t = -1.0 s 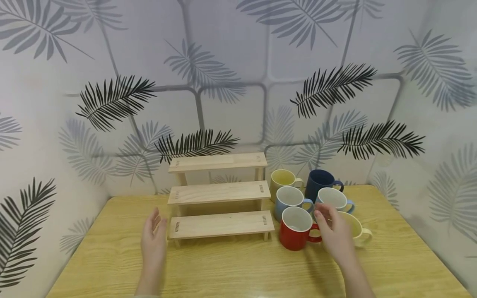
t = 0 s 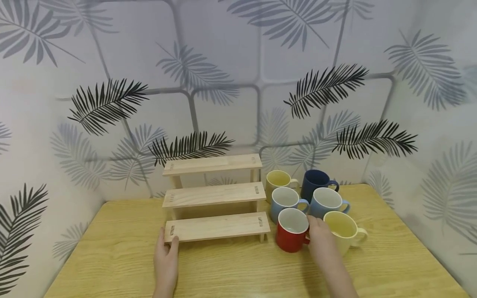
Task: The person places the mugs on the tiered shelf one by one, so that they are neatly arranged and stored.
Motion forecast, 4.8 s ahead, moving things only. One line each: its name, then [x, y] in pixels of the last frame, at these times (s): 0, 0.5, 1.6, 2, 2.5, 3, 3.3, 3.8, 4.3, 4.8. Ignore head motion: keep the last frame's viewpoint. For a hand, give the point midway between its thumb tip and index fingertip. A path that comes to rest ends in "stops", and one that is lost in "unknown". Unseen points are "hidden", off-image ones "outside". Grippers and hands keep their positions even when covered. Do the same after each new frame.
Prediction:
red mug: [291, 230] [291, 232] [292, 234] [290, 234] [288, 237] [272, 219] [247, 194] [208, 167] [185, 153] [176, 152]
right hand: [304, 220] [304, 227] [300, 233] [300, 233] [300, 228] [287, 207] [263, 183] [224, 155] [199, 142] [190, 141]

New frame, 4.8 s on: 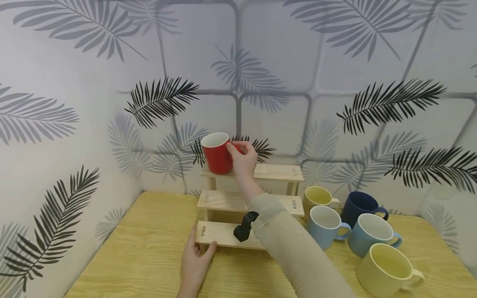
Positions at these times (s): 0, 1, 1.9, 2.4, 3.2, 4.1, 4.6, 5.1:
right hand: [231, 143] [238, 156] [261, 187] [287, 211] [342, 228] [391, 238] [393, 248] [399, 259]

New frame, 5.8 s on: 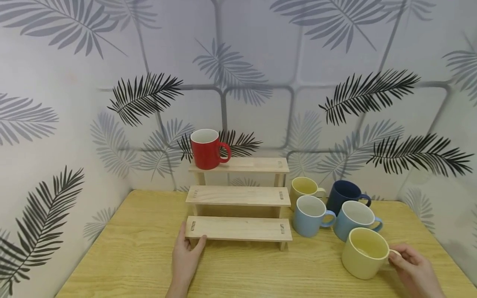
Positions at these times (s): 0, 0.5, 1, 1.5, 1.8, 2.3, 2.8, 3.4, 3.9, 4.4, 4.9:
pale yellow mug: [365, 253] [358, 251] [351, 240] [332, 234] [316, 213] [283, 163] [268, 148] [272, 149] stops
right hand: [378, 244] [368, 236] [364, 226] [347, 219] [331, 199] [297, 152] [279, 138] [284, 140] [289, 144] [301, 167] [311, 190]

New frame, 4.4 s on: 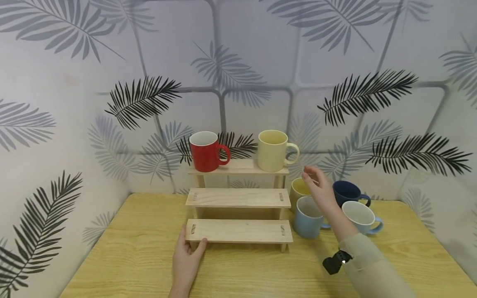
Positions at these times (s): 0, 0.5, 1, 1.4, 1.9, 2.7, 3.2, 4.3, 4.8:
light blue mug: [308, 217] [308, 217] [309, 218] [311, 221] [312, 221] [316, 223] [288, 205] [204, 187] [205, 187]
right hand: [300, 168] [311, 191] [313, 200] [315, 212] [318, 215] [327, 210] [303, 192] [220, 175] [222, 175]

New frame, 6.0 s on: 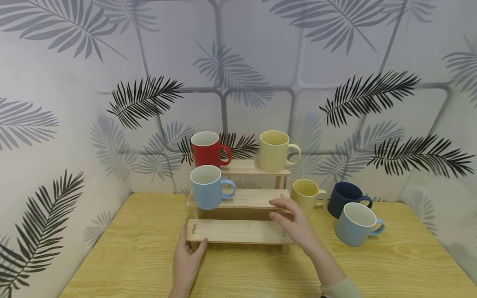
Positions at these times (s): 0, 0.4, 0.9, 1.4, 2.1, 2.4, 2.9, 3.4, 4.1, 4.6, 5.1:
light blue mug: [356, 224] [356, 224] [356, 224] [356, 224] [356, 225] [357, 225] [351, 225] [348, 224] [335, 211] [298, 195] [276, 188]
right hand: [269, 203] [291, 211] [312, 210] [357, 205] [372, 213] [368, 216] [356, 225] [353, 215] [345, 201] [312, 185] [291, 177]

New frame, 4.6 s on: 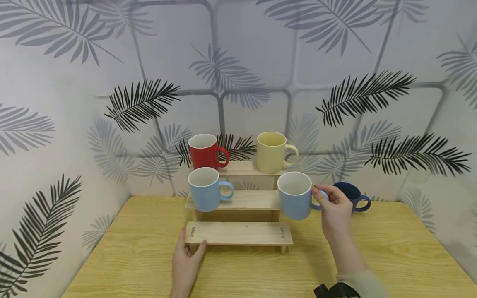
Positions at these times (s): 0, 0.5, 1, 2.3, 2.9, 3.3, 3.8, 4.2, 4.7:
light blue mug: [295, 195] [274, 189] stops
pale yellow mug: [304, 198] [304, 198] [304, 198] [304, 198] [301, 198] [298, 201] [299, 205] [302, 213] [307, 216]
right hand: [309, 185] [288, 178] [286, 178] [313, 188] [312, 189] [308, 195] [308, 203] [312, 212] [318, 216]

